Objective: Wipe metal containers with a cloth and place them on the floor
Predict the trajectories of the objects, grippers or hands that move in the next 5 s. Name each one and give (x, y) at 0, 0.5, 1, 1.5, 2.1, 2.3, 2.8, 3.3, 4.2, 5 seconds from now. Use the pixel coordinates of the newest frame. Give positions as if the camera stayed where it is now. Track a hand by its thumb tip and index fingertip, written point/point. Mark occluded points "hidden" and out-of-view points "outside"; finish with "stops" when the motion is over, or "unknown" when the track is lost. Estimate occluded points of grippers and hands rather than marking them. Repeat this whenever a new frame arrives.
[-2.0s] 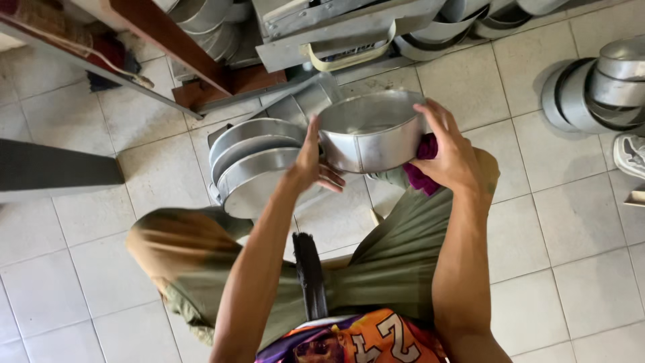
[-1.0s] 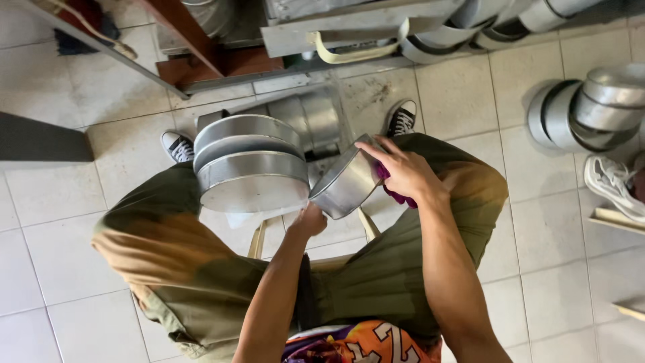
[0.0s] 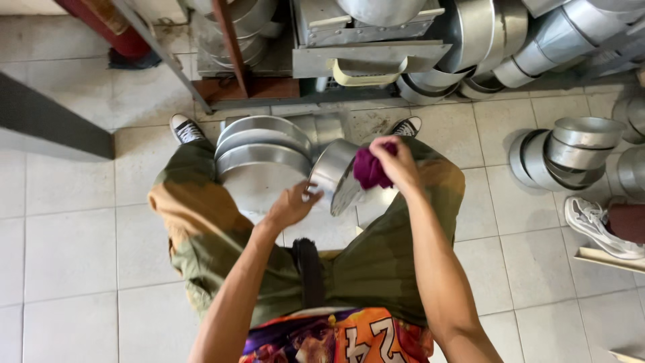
purple cloth: (371, 167) (310, 140) (319, 160) (317, 174) (306, 168) (316, 159) (336, 195) (318, 198) (321, 199) (311, 166)
small round metal pan: (338, 176) (337, 355) stops
left hand: (323, 200)/(317, 193) (278, 143)/(274, 133) (286, 151)/(277, 144) (259, 143)/(264, 139) (328, 117)/(335, 123) (316, 86)/(306, 89) (321, 205)/(324, 205) (284, 187)/(290, 192) (278, 192)/(265, 169) (241, 165)/(248, 159)
right hand: (365, 156)/(370, 150) (352, 153)/(358, 130) (341, 161)/(347, 148) (356, 159)/(354, 157) (303, 228)/(305, 183) (320, 198)/(316, 190) (348, 196)/(347, 168) (344, 183)/(346, 172) (374, 177)/(381, 161) (393, 169)/(395, 135)

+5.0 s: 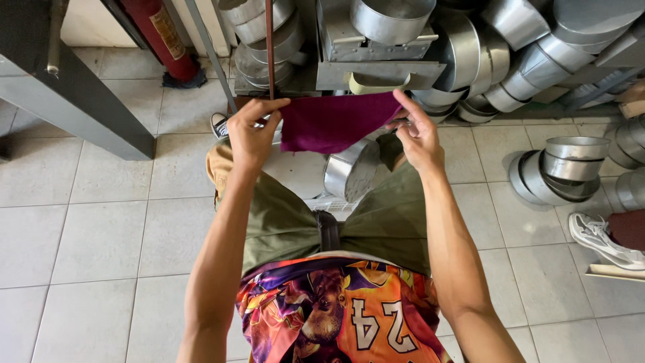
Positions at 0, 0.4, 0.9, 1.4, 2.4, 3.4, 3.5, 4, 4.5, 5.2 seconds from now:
purple cloth: (334, 121) (336, 128) (348, 121) (337, 115) (357, 124) (358, 140) (356, 135) (357, 145) (352, 153) (344, 163)
left hand: (280, 117)/(288, 107) (273, 99)/(290, 96) (264, 98)/(289, 107) (284, 103)/(304, 99) (343, 136)/(344, 107) (350, 112)/(352, 105) (346, 115)/(352, 109) (353, 146)/(356, 139) (343, 144)/(333, 156) (340, 156)/(338, 161)
right hand: (397, 132)/(398, 98) (405, 108)/(400, 98) (428, 91)/(431, 76) (390, 100)/(389, 89) (373, 111)/(371, 81) (373, 113)/(372, 102) (368, 116)/(368, 108) (377, 140)/(371, 130) (360, 145)/(376, 151) (347, 168)/(353, 157)

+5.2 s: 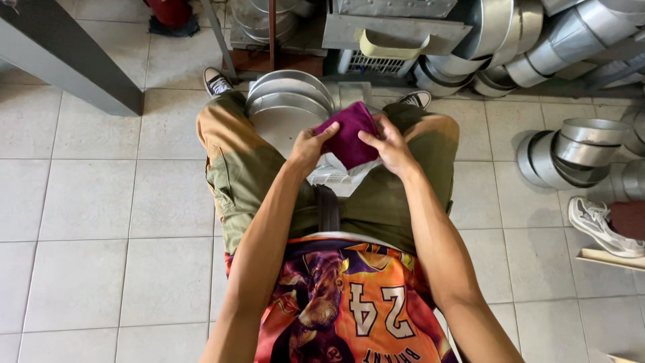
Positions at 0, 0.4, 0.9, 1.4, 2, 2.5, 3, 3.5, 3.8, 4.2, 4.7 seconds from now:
purple cloth: (350, 134) (352, 142) (333, 143) (344, 138) (360, 135) (339, 137) (348, 128) (337, 134) (345, 136) (342, 136) (329, 149)
left hand: (346, 126)/(343, 132) (343, 134)/(344, 140) (322, 115)/(327, 136) (331, 117)/(337, 129) (340, 126)/(348, 143) (331, 119)/(335, 114) (346, 137)/(332, 111) (331, 127)/(328, 129) (340, 123)/(339, 135) (345, 133)/(332, 117) (322, 136)/(317, 131)
right hand: (353, 140)/(360, 128) (360, 136)/(360, 130) (351, 131)/(329, 146) (357, 124)/(365, 104) (381, 121)/(397, 98) (366, 122)/(340, 150) (347, 128)/(358, 116) (352, 134)/(350, 139) (350, 137)/(356, 117) (347, 134)/(352, 127) (340, 144)/(346, 129)

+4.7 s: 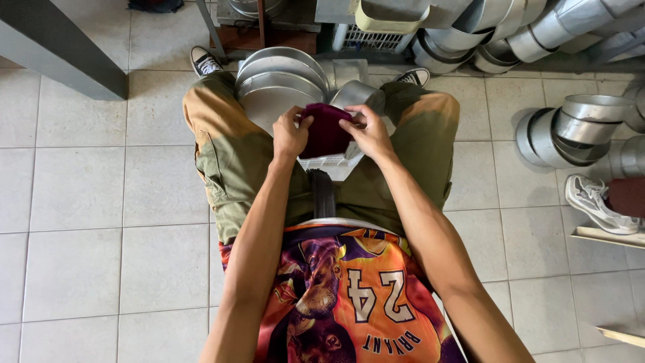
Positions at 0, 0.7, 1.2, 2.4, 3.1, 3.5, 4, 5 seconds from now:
purple cloth: (324, 130) (281, 67) (277, 73) (277, 73) (277, 73) (277, 73) (277, 73) (372, 101)
small round metal pan: (358, 101) (358, 101) (341, 81) (465, 132) (427, 112) stops
wide round metal pan: (270, 102) (270, 102) (270, 102) (270, 102) (270, 102) (270, 102) (270, 102) (297, 107)
left hand: (317, 116)/(312, 112) (270, 68)/(256, 50) (333, 118)/(330, 111) (474, 85)/(485, 77) (478, 104)/(487, 98) (484, 94)/(495, 92) (264, 40)/(269, 37) (305, 110)/(292, 79)
right hand: (336, 125)/(342, 109) (313, 72)/(316, 56) (337, 108)/(342, 96) (459, 170)/(470, 174) (429, 142)/(417, 159) (420, 174)/(415, 173) (440, 78)/(439, 77) (370, 109)/(381, 102)

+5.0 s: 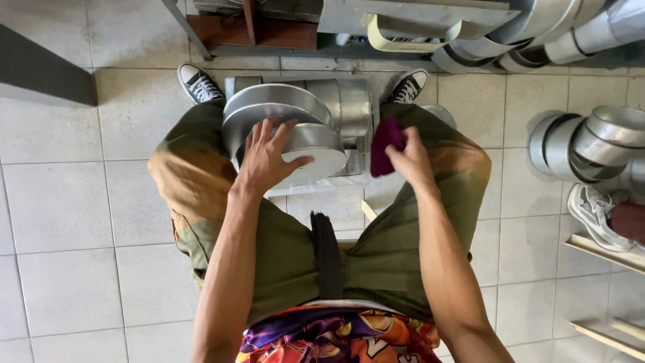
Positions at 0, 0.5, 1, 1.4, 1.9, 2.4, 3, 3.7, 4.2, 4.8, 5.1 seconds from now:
purple cloth: (386, 146) (365, 166) (350, 151) stops
wide round metal pan: (299, 154) (301, 167) (330, 206) (425, 164) (498, 179) (431, 212) (428, 204) (457, 199) stops
large round metal pan: (274, 106) (274, 106) (274, 106) (274, 106) (274, 106) (274, 106) (274, 106) (274, 106) (293, 127) (319, 159) (383, 99)
left hand: (309, 166)/(294, 129) (282, 195)/(275, 163) (302, 248)/(318, 213) (367, 173)/(389, 189) (505, 183)/(514, 163) (456, 262)/(450, 256) (462, 258)/(461, 252) (452, 163)/(459, 160) (246, 104)/(233, 113) (248, 139)/(240, 144) (292, 152)/(275, 85)
right hand: (383, 157)/(395, 145) (367, 168)/(372, 159) (377, 144)/(373, 178) (525, 197)/(539, 153) (494, 233)/(517, 232) (451, 254)/(462, 255) (419, 230)/(414, 239) (472, 201)/(463, 194) (344, 103)/(352, 115) (390, 129)/(384, 148) (461, 147)/(484, 130)

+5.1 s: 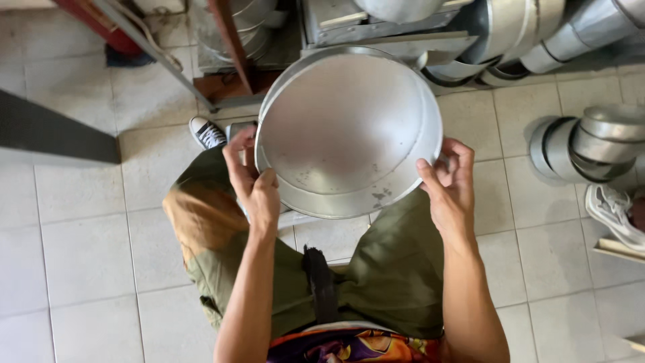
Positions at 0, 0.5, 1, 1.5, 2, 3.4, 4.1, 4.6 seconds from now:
large round metal pan: (349, 133) (538, 179) (444, 234) (439, 228) (438, 226) (443, 222) (446, 219) (463, 205)
left hand: (271, 189)/(249, 134) (472, 172)/(508, 132) (440, 266)/(443, 256) (450, 245)/(447, 240) (450, 246)/(449, 242) (484, 246)/(497, 241) (322, 173)/(327, 168) (477, 205)/(486, 201)
right hand: (424, 167)/(444, 150) (556, 228)/(581, 217) (454, 273)/(458, 270) (433, 257)/(437, 258) (434, 255)/(442, 262) (437, 247)/(431, 258) (428, 226)/(424, 240) (450, 257)/(444, 228)

